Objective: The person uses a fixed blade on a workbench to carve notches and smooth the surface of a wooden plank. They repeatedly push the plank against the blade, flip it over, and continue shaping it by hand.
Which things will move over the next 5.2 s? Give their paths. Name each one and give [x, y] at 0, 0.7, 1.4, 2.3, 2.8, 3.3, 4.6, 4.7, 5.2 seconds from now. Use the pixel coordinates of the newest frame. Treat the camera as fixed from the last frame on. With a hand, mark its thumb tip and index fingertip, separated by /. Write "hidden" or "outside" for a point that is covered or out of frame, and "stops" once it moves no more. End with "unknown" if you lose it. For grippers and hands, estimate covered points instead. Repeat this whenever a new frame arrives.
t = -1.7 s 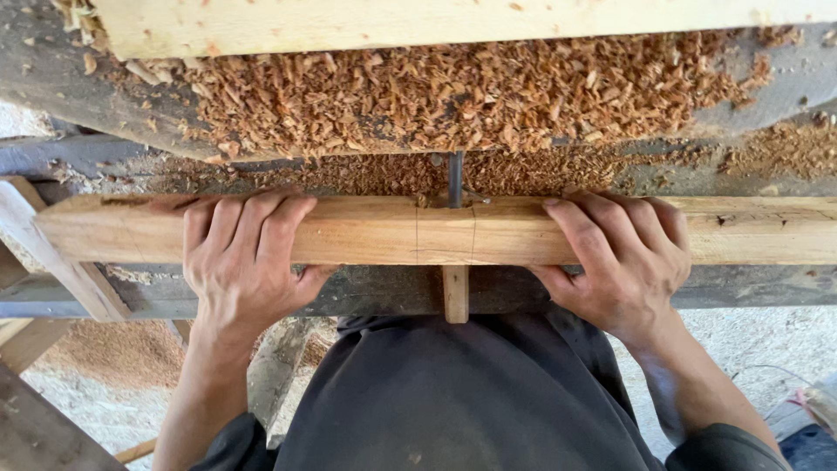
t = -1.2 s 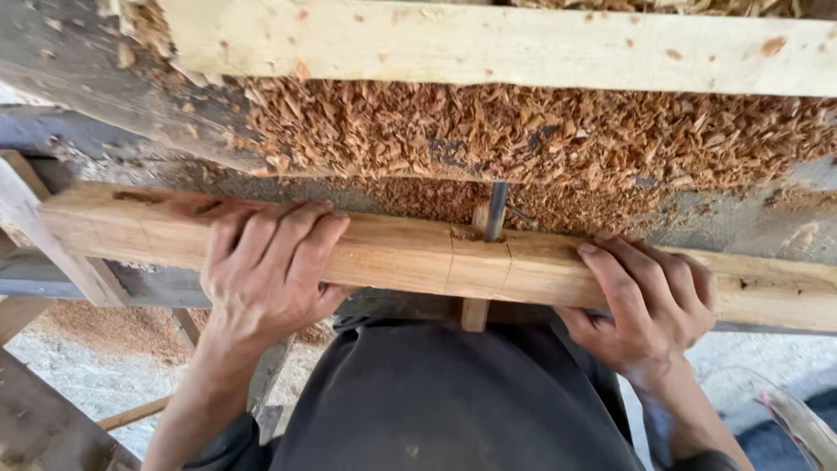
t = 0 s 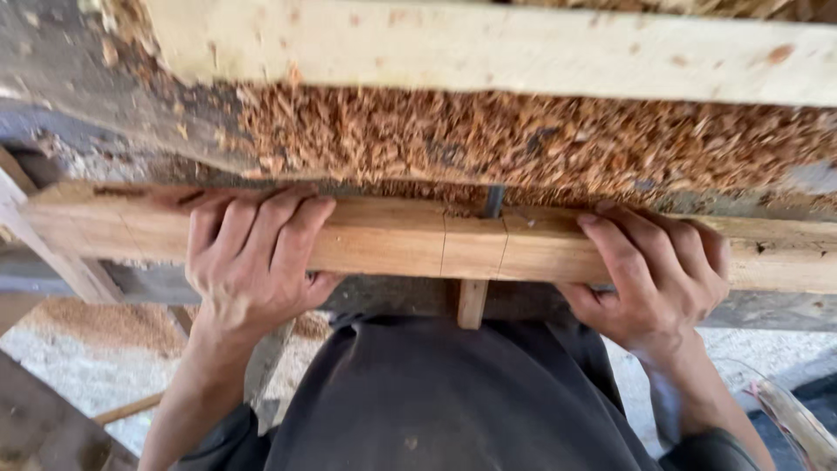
long wooden plank with slots and a reddish knot: [458, 242] [471, 316] [440, 303] [436, 292] [395, 247] [261, 295] [272, 267] stops
left hand: [350, 254]/[314, 205] [348, 320]/[341, 325] [235, 305]/[201, 304] [157, 320]/[104, 315] [162, 292]/[113, 301] [371, 344]/[317, 321] [344, 279]/[307, 242] [342, 282]/[308, 239] [330, 269]/[307, 237]
right hand: [570, 254]/[593, 223] [550, 331]/[580, 330] [674, 301]/[731, 273] [571, 323]/[610, 304] unknown

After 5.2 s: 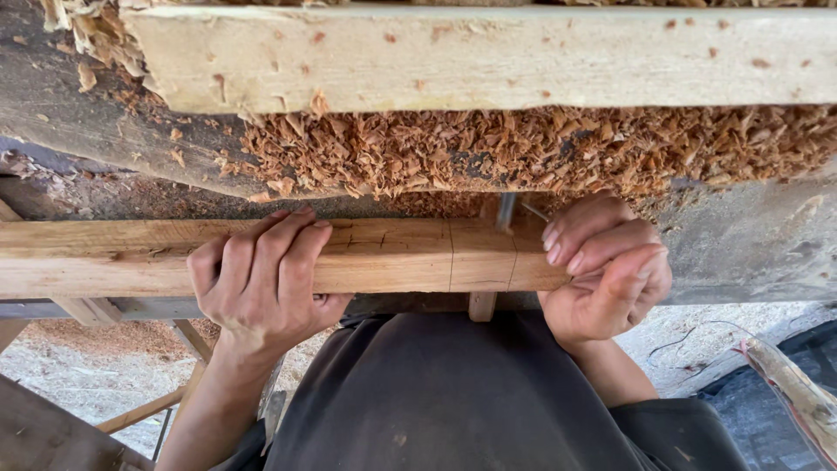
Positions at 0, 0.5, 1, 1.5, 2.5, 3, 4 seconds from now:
long wooden plank with slots and a reddish knot: [281, 256] [273, 263] [269, 260] [262, 278] [282, 249] [281, 246] [288, 249]
left hand: [342, 258]/[314, 224] [324, 256]/[310, 226] [322, 251]/[309, 223] [337, 267]/[321, 237] [338, 253]/[319, 222] [332, 247]/[316, 217] [341, 261]/[331, 226]
right hand: [660, 262]/[587, 263] [664, 259]/[595, 267] [676, 255]/[604, 257] [647, 269]/[588, 276] [657, 256]/[595, 268] [654, 241]/[603, 254] [672, 256]/[610, 269]

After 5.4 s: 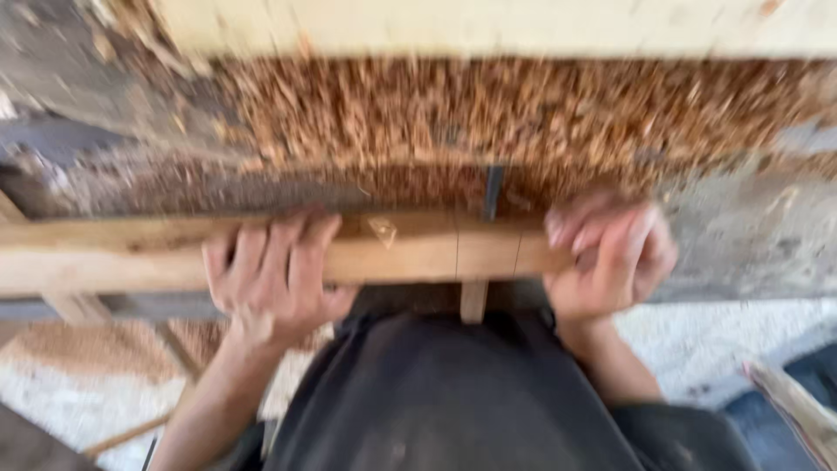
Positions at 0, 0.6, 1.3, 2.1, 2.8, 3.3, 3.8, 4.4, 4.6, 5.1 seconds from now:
long wooden plank with slots and a reddish knot: [285, 251] [289, 245] [325, 269] [319, 261] [269, 215] [273, 225] [275, 226] [275, 227] [281, 224] [288, 219]
left hand: [340, 249]/[325, 218] [357, 252]/[318, 218] [347, 258]/[310, 217] [359, 246]/[309, 215] [329, 219]/[313, 189] [337, 233]/[327, 202] [332, 230]/[321, 201] [341, 236]/[327, 200] [346, 235]/[327, 198] [348, 228]/[327, 194]
right hand: [656, 210]/[593, 227] [628, 235]/[580, 256] [610, 212]/[567, 235] [618, 191]/[573, 216] [637, 199]/[589, 221] [637, 214]/[581, 238] [640, 205]/[585, 228] [640, 197]/[589, 223] [647, 196]/[593, 221] [649, 193]/[598, 222]

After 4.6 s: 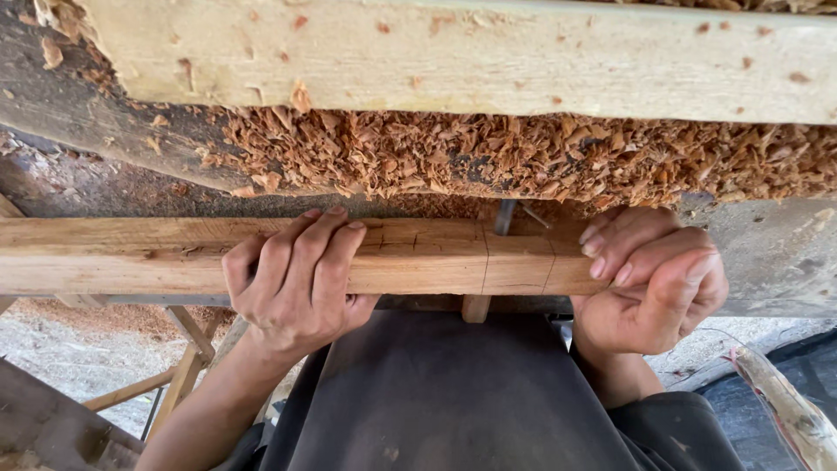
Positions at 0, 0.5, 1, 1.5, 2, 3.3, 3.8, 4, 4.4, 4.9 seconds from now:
long wooden plank with slots and a reddish knot: [298, 256] [306, 252] [311, 244] [290, 285] [292, 260] [310, 251] [320, 241] [300, 267] [320, 263] [309, 251]
left hand: [366, 264]/[348, 223] [369, 259]/[348, 220] [383, 256]/[350, 210] [357, 253]/[348, 219] [354, 258]/[352, 223] [364, 250]/[349, 220] [366, 240]/[349, 216] [369, 235]/[347, 202] [374, 275]/[346, 235] [364, 254]/[335, 220]
right hand: [707, 260]/[638, 273] [709, 257]/[644, 275] [722, 252]/[656, 268] [714, 262]/[644, 270] [714, 260]/[644, 273] [732, 242]/[664, 257] [752, 234]/[680, 242] [755, 231]/[676, 245] [714, 271]/[652, 275] [743, 244]/[659, 255]

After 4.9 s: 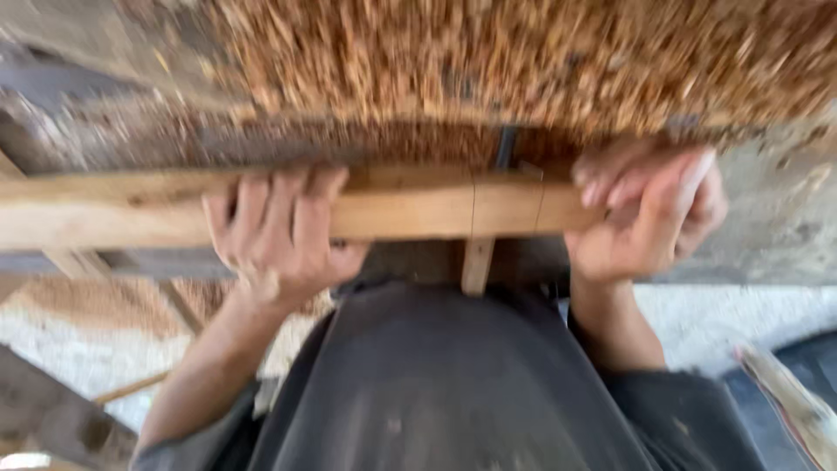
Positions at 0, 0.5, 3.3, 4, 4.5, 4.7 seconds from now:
long wooden plank with slots and a reddish knot: [298, 207] [284, 231] [324, 385] [210, 307] [260, 317] [255, 318]
right hand: [706, 178]/[631, 201] [701, 173]/[634, 198] [714, 416]/[720, 346] [763, 278]/[690, 280] [714, 316]/[691, 273] [673, 310]/[660, 263]

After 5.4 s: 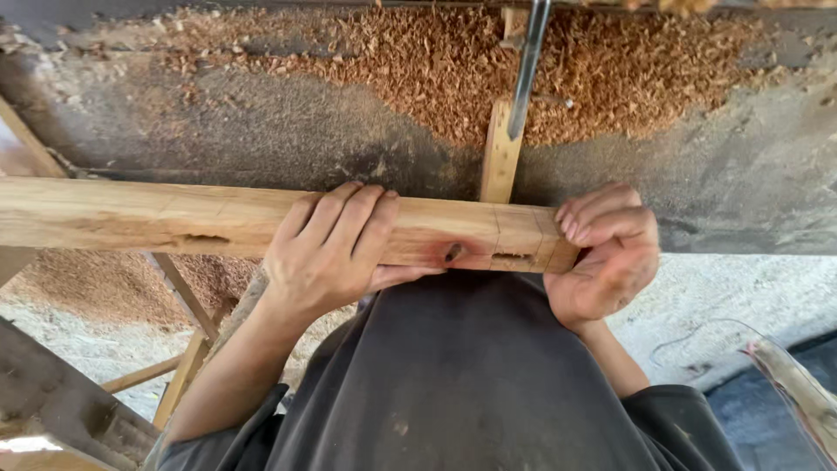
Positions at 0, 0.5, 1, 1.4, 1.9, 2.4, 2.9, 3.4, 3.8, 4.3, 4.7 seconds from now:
long wooden plank with slots and a reddish knot: [262, 222] [297, 207] [299, 198] [301, 195] [295, 193] [283, 201] [281, 213] [258, 259] [278, 211] [289, 192] [286, 190]
left hand: [431, 263]/[382, 194] [411, 235]/[369, 173] [415, 223]/[365, 167] [420, 225]/[367, 160] [424, 225]/[364, 159] [421, 225]/[361, 157] [430, 242]/[363, 161] [427, 259]/[364, 190] [424, 240]/[365, 169] [422, 225]/[366, 159] [419, 225]/[362, 156]
right hand: [645, 256]/[590, 233] [675, 253]/[592, 221] [665, 233]/[596, 213] [661, 216]/[609, 203] [680, 203]/[613, 196] [675, 190]/[616, 188] [682, 186]/[622, 186] [664, 229]/[610, 233] [669, 207]/[611, 209] [682, 200]/[622, 202] [682, 190]/[619, 195]

